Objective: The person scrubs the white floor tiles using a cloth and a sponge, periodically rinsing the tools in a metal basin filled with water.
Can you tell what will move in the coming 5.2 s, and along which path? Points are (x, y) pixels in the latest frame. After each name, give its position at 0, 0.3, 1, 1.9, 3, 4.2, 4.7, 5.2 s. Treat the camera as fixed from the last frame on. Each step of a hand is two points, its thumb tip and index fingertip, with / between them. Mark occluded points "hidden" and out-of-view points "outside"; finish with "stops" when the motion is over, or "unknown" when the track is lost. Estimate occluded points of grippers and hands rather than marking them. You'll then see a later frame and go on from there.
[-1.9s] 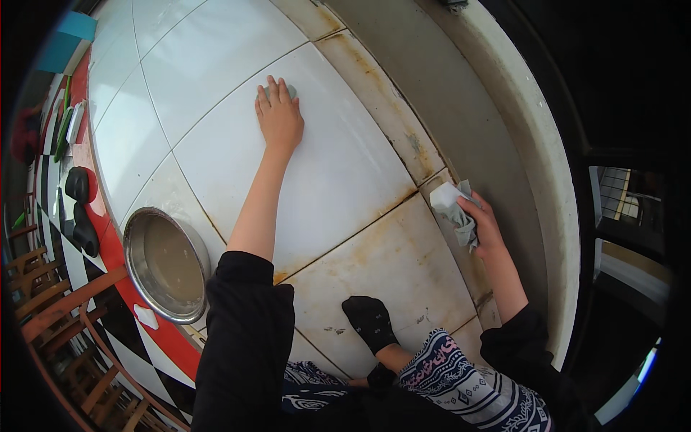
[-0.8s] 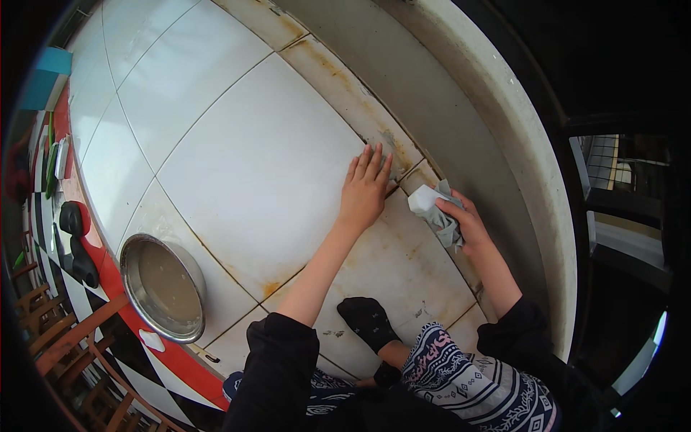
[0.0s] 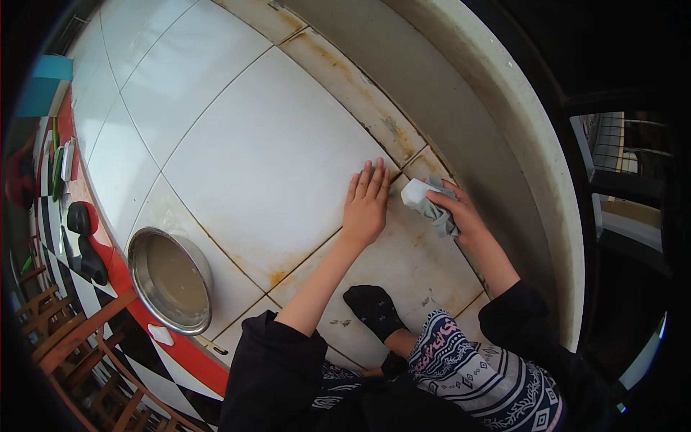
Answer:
crumpled gray-green cloth: (373, 177) (365, 198) (376, 168) (353, 181) (291, 267) (300, 273) stops
white sponge wrapped in gray-green cloth: (428, 202) (439, 189) (423, 194) (424, 200) (365, 194) (321, 196) (314, 190) (324, 206)
left hand: (379, 195)/(383, 167) (366, 207)/(366, 179) (381, 182)/(379, 155) (361, 191)/(356, 164) (294, 281)/(286, 265) (301, 287)/(293, 272) stops
right hand: (430, 189)/(422, 180) (441, 178)/(433, 169) (424, 183)/(417, 173) (427, 187)/(420, 178) (360, 194)/(361, 175) (329, 206)/(316, 190) (319, 199)/(307, 186) (328, 208)/(318, 197)

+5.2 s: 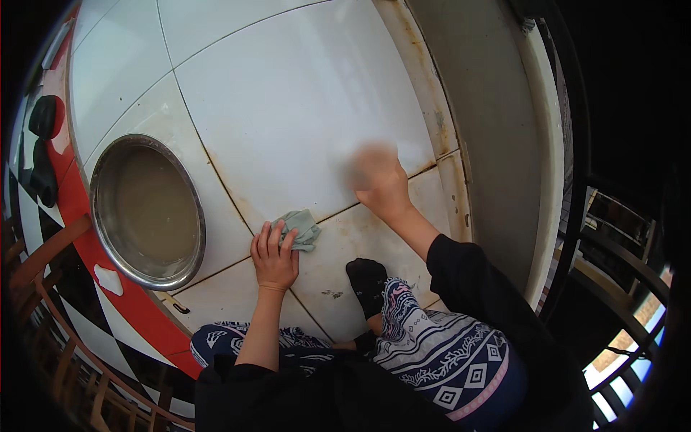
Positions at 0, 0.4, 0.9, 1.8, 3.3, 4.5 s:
crumpled gray-green cloth: (297, 230) (297, 229) (291, 227) (292, 227) (282, 221) (279, 225)
white sponge wrapped in gray-green cloth: (356, 171) (370, 194) (353, 165) (346, 152) (327, 111) (333, 150)
left hand: (293, 246)/(294, 227) (292, 245)/(293, 227) (288, 242)/(287, 223) (288, 243)/(288, 224) (291, 224)/(278, 227) (297, 235)/(281, 216)
right hand: (357, 174)/(356, 160) (365, 196)/(367, 184) (352, 174)/(352, 158) (345, 163)/(347, 149) (328, 116)/(332, 101) (333, 159)/(335, 144)

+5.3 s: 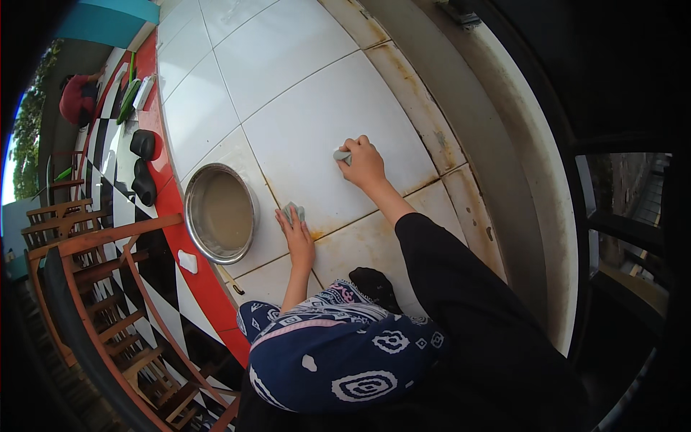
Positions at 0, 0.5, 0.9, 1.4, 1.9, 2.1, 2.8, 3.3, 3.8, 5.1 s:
crumpled gray-green cloth: (293, 215) (330, 185) (362, 184) (376, 159) (296, 213) stops
white sponge wrapped in gray-green cloth: (342, 156) (444, 208) (443, 211) (443, 206) (387, 187) (356, 216) (412, 183) (410, 179) (391, 173) (383, 170)
left hand: (302, 220)/(291, 203) (341, 193)/(331, 172) (365, 196)/(363, 173) (384, 170)/(384, 148) (305, 224)/(295, 203) stops
right hand: (345, 159)/(346, 147) (438, 203)/(447, 195) (438, 207)/(447, 200) (435, 204)/(445, 195) (385, 198)/(386, 185) (356, 226)/(352, 216) (413, 191)/(408, 178) (406, 193)/(399, 181) (396, 180)/(389, 168) (381, 175)/(372, 167)

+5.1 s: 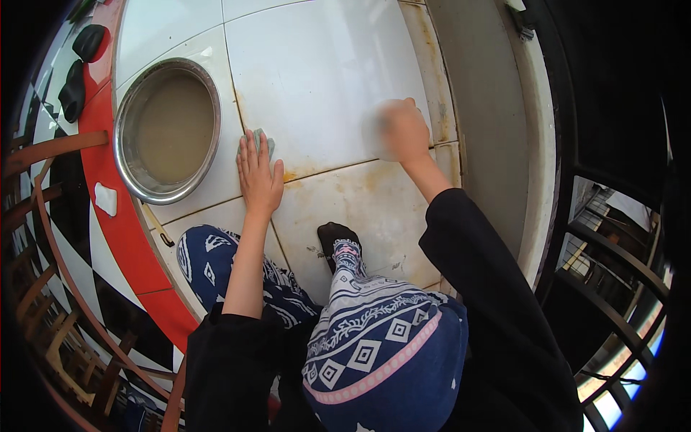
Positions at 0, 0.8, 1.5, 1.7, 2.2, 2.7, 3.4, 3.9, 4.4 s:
crumpled gray-green cloth: (259, 146) hidden hidden (258, 153) (389, 128) (264, 159) (370, 121) (302, 137) (390, 140)
white sponge wrapped in gray-green cloth: (384, 122) (340, 148) (380, 110) (344, 150) (443, 196) (425, 188) (434, 186) (430, 188) (434, 181)
right hand: (378, 127)/(374, 115) (346, 153)/(341, 141) (378, 116)/(382, 105) (341, 159)/(345, 146) (439, 192)/(450, 186) (420, 183)/(431, 176) (432, 180)/(442, 175) (426, 183)/(436, 178) (431, 174)/(440, 170)

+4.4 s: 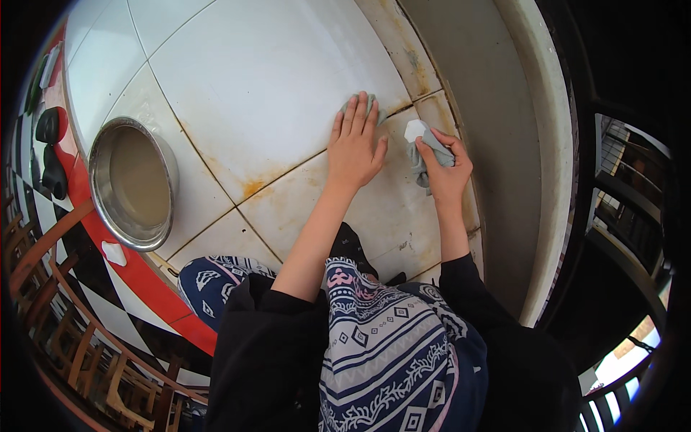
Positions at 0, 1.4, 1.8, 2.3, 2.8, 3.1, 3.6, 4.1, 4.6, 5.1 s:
crumpled gray-green cloth: (363, 110) (231, 62) (364, 79) (271, 38) (393, 113) (330, 138) (323, 147) (283, 148) stops
white sponge wrapped in gray-green cloth: (425, 146) (428, 153) (427, 153) (431, 156) (443, 158) (432, 157) (422, 150) (416, 120) stops
left hand: (383, 135)/(373, 100) (243, 67)/(230, 47) (363, 91)/(374, 66) (275, 46)/(275, 23) (387, 126)/(407, 105) (319, 131)/(326, 107) (294, 139)/(315, 120) (280, 158)/(278, 130) (282, 158)/(282, 132) unknown
right hand: (419, 140)/(430, 132) (423, 149)/(435, 141) (422, 148)/(433, 138) (426, 152)/(438, 142) (438, 152)/(450, 144) (451, 141)/(428, 140) (426, 150)/(416, 139) (417, 111)/(422, 99) (407, 116)/(426, 108) (405, 116)/(425, 105)

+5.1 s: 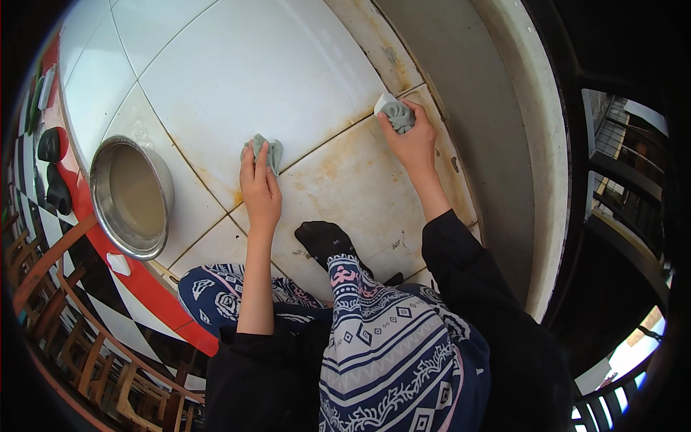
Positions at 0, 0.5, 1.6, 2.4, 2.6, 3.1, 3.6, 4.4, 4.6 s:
white sponge wrapped in gray-green cloth: (394, 112) (348, 134) (339, 134) (363, 121) (347, 129) (322, 145) (362, 116) (328, 140) (378, 111)
right hand: (382, 113)/(402, 99) (344, 142)/(357, 120) (335, 141)/(348, 120) (356, 129)/(373, 107) (345, 140)/(358, 119) (324, 158)/(329, 133) (356, 124)/(373, 101) (329, 150)/(336, 125) (366, 122)/(381, 103)

